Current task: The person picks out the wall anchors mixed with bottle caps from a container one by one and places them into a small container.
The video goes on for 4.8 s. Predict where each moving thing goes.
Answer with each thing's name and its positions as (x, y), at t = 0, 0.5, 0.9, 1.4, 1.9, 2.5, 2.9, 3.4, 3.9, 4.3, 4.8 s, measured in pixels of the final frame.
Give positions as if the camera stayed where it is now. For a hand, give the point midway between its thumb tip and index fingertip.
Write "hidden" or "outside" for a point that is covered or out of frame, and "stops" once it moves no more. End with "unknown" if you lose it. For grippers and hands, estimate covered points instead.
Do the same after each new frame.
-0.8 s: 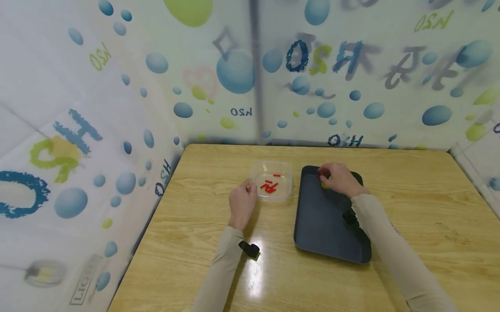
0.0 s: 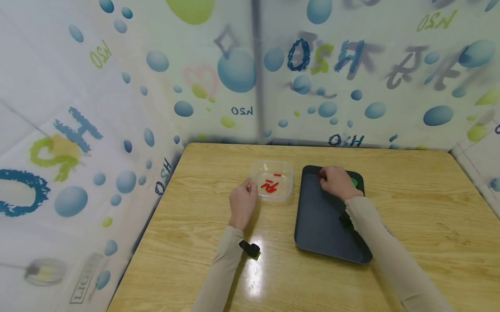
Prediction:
small red wall anchor: hidden (320, 177) (318, 178) (318, 181) (320, 176) (315, 173) (308, 170) (296, 169) (284, 170) (274, 174) (282, 185)
right hand: (317, 177) (316, 177) (315, 178) (314, 181) (314, 178) (308, 174) (302, 172) (292, 170) (281, 172) (272, 177) (271, 176)

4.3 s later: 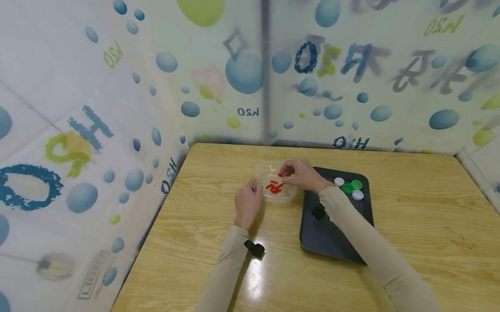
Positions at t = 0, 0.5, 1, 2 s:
small red wall anchor: (280, 174) (288, 185) (288, 185) hidden
left hand: (253, 181) (254, 181) (253, 180) (288, 161)
right hand: (277, 177) (277, 177) (285, 174) (317, 164)

